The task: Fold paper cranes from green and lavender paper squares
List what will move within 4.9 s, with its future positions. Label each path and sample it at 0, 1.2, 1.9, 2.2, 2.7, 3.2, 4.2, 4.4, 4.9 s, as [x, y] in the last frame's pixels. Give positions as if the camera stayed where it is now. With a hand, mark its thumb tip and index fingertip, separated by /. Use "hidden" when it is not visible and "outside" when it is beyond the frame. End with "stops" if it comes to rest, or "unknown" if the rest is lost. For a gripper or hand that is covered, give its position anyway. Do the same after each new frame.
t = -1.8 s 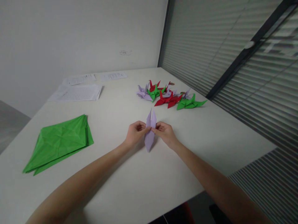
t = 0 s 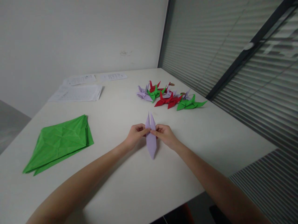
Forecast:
left hand: [152, 129]/[149, 132] [152, 130]/[151, 135] [153, 128]/[152, 132] [155, 132]/[154, 133] [156, 135]/[154, 135] [158, 134]/[156, 140] [158, 136]/[159, 146] stops
right hand: [150, 131]/[154, 133] [148, 134]/[154, 141] [147, 138]/[152, 143] [147, 139]/[156, 143] [152, 130]/[157, 138] [153, 127]/[161, 136] [154, 129]/[152, 132] [153, 129]/[150, 134] [152, 130]/[150, 135]

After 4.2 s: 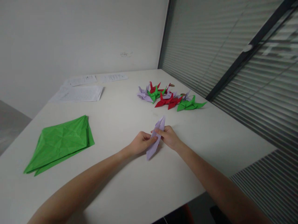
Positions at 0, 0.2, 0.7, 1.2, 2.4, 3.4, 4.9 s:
partly folded lavender paper crane: [156, 138] [155, 139] [155, 141] [155, 139] [161, 128] [154, 138] [150, 141]
left hand: [159, 137]/[159, 146] [159, 137]/[160, 144] [159, 137]/[160, 144] [160, 139]/[160, 145] [159, 137]/[161, 145] [157, 136]/[158, 143] [156, 131]/[157, 139]
right hand: [154, 130]/[152, 133] [153, 130]/[151, 134] [153, 131]/[151, 135] [153, 130]/[153, 134] [163, 119]/[162, 124] [153, 128]/[155, 136] [155, 126]/[154, 132]

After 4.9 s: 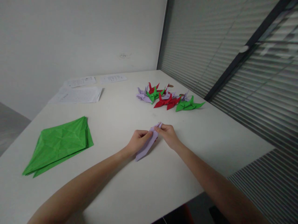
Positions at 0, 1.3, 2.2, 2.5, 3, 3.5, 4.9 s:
partly folded lavender paper crane: [149, 142] [147, 135] [149, 135] [149, 134] [149, 135] [148, 138] [144, 140]
left hand: [154, 131]/[156, 140] [150, 133]/[151, 134] [149, 133]/[149, 135] [148, 132]/[149, 134] [147, 133]/[148, 135] [147, 135]/[147, 138] [149, 135]/[145, 139]
right hand: [154, 127]/[153, 133] [153, 132]/[154, 134] [154, 131]/[153, 133] [155, 131]/[154, 132] [155, 131]/[155, 127] [149, 138]/[150, 139] [152, 133]/[153, 134]

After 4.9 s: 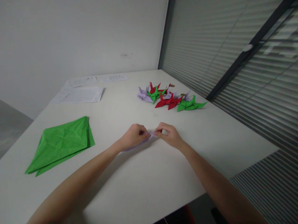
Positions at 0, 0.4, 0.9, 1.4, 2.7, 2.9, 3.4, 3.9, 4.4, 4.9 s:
partly folded lavender paper crane: [145, 140] [141, 144] [142, 146] [144, 147] [148, 141] [149, 139] [152, 134] [157, 131] [162, 130] [158, 137]
left hand: [150, 135]/[146, 139] [155, 132]/[151, 136] [155, 132]/[156, 135] [156, 136]/[154, 138] [157, 136]/[155, 141] [156, 135]/[155, 140] [157, 137]/[157, 142] [158, 138]/[159, 147] [159, 140]/[162, 153] [157, 134]/[156, 132]
right hand: [154, 133]/[155, 134] [154, 131]/[154, 128] [155, 131]/[155, 130] [155, 130]/[155, 131] [152, 132]/[156, 134] [154, 130]/[157, 133] [155, 128]/[156, 129] [157, 126]/[157, 130] [160, 122]/[158, 125] [156, 128]/[152, 131]

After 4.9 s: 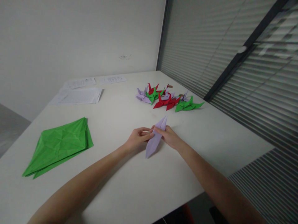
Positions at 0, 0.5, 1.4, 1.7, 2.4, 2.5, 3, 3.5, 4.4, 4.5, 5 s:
partly folded lavender paper crane: [156, 137] [148, 132] [155, 131] [153, 131] [151, 133] stops
left hand: [155, 134]/[154, 132] [147, 126]/[148, 125] [152, 132]/[153, 128] [151, 132]/[152, 129] [151, 131]/[148, 131] [151, 130]/[148, 131] [150, 129]/[146, 131] [151, 130]/[148, 126] [152, 131]/[148, 135] stops
right hand: [154, 128]/[151, 131] [153, 133]/[148, 125] [157, 130]/[155, 127] [156, 131]/[154, 130] [151, 130]/[154, 131] [151, 129]/[154, 131] [151, 130]/[154, 131] [151, 130]/[154, 123] [150, 129]/[155, 135] stops

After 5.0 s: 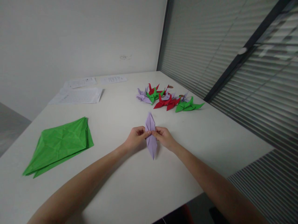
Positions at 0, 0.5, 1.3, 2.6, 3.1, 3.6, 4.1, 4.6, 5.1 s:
partly folded lavender paper crane: [151, 136] [151, 137] [147, 132] [150, 131] [149, 123] [149, 124] [150, 129] [148, 131] [148, 131]
left hand: [152, 132]/[148, 136] [153, 133]/[144, 139] [148, 128]/[143, 122] [147, 132]/[149, 130] [151, 131]/[150, 131] [152, 130]/[149, 130] [151, 129]/[151, 129] [150, 125]/[151, 131] [151, 124]/[149, 133]
right hand: [150, 131]/[154, 136] [151, 133]/[157, 141] [148, 139]/[146, 137] [153, 133]/[151, 129] [152, 129]/[152, 130] [151, 129]/[153, 122] [151, 130]/[155, 133] [148, 135]/[151, 141] [145, 138]/[151, 145]

